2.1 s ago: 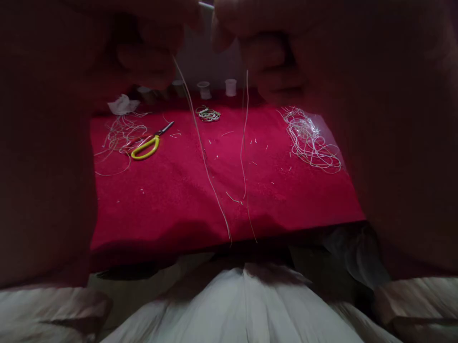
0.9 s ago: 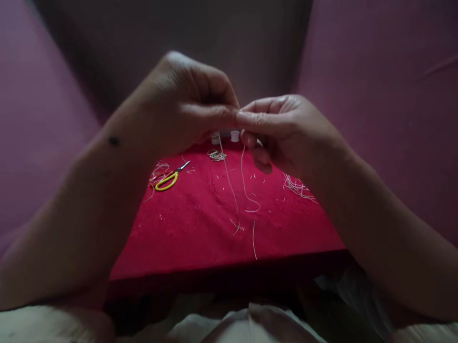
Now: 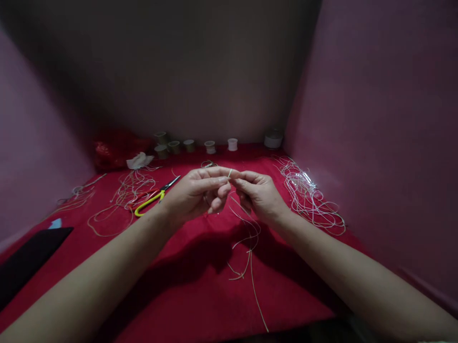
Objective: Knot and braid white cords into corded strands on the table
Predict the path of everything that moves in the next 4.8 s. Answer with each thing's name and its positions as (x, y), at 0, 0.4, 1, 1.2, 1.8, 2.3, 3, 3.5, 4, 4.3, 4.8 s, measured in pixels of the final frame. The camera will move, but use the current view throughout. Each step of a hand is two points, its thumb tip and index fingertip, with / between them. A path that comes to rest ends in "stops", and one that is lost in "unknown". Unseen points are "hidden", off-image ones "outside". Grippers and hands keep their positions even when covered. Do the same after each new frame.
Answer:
white cord: (230, 175) (235, 191) (235, 194) (237, 194) (236, 193) (238, 189) (238, 188) (236, 189) (235, 192) stops
left hand: (228, 181)/(238, 177) (232, 197)/(238, 191) (233, 201)/(233, 199) (235, 199)/(235, 196) (235, 197)/(232, 195) (241, 196)/(237, 185) (239, 191)/(240, 193) (232, 191)/(232, 194) (228, 196)/(227, 200) (232, 202)/(234, 197) (238, 192)/(236, 193)
right hand: (234, 178)/(232, 183) (233, 193)/(234, 202) (235, 196)/(240, 206) (237, 193)/(243, 204) (238, 190)/(242, 199) (240, 185)/(243, 194) (239, 189)/(246, 195) (238, 190)/(239, 196) (237, 192)/(242, 198) (238, 187)/(245, 199) (238, 189)/(242, 202)

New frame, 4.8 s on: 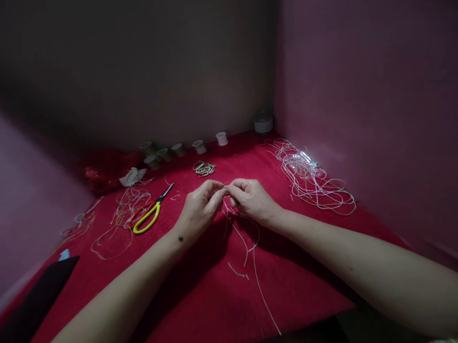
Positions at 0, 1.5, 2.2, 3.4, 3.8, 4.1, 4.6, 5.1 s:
left hand: (226, 191)/(226, 192) (227, 193)/(225, 200) (227, 196)/(222, 202) (231, 195)/(228, 192) (230, 196)/(225, 197) (231, 195)/(227, 196) (230, 199)/(225, 201) (231, 198)/(228, 194)
right hand: (226, 187)/(232, 201) (228, 191)/(226, 194) (227, 194)/(225, 197) stops

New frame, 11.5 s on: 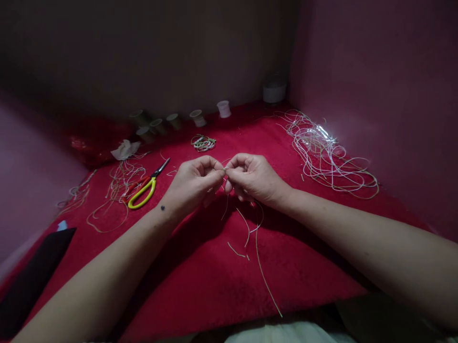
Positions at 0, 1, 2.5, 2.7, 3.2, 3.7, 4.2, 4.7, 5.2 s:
white cord: (225, 172) (228, 172) (222, 187) (219, 193) (213, 208) (199, 222) (203, 210) (198, 200) (197, 198)
left hand: (228, 173)/(223, 173) (230, 176)/(227, 174) (223, 188)/(221, 191) (219, 197)/(221, 198) (207, 222)/(211, 231) (123, 224)/(135, 206) (206, 214)/(208, 222) (199, 195)/(193, 212) (199, 197)/(201, 207)
right hand: (226, 173)/(227, 171) (228, 167)/(230, 167) (223, 179)/(224, 178) (220, 186)/(221, 187) (215, 201)/(215, 204) (200, 214)/(197, 216) (205, 201)/(203, 203) (202, 193)/(200, 197) (197, 193)/(200, 204)

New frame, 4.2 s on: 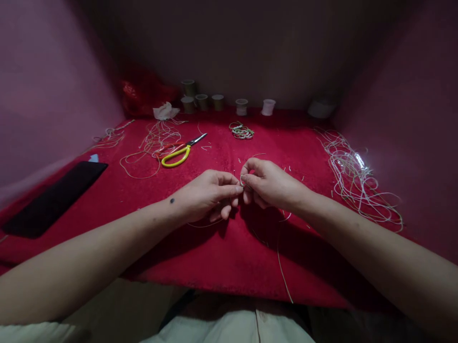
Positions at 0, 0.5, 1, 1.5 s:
white cord: (241, 187) (235, 178) (234, 176) (238, 179)
left hand: (244, 191)/(244, 198) (239, 173)/(231, 185) (235, 175)/(234, 184) (238, 179)/(233, 186)
right hand: (243, 180)/(243, 180) (238, 174)/(236, 176) (233, 171)/(236, 181) (245, 184)/(243, 190)

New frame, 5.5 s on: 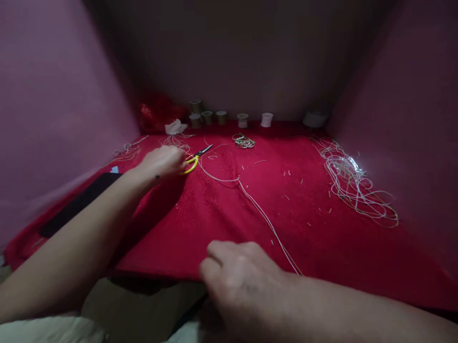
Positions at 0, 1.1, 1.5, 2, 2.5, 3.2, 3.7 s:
yellow and red handled scissors: (195, 159) (205, 161) (209, 162) (218, 160) (222, 160) (218, 161) (218, 161)
right hand: (207, 307)/(211, 279) (217, 162)/(208, 164) (251, 159)/(241, 159) (262, 179)/(255, 177) (265, 180)/(256, 179) (269, 183)/(258, 184) (270, 184)/(258, 183)

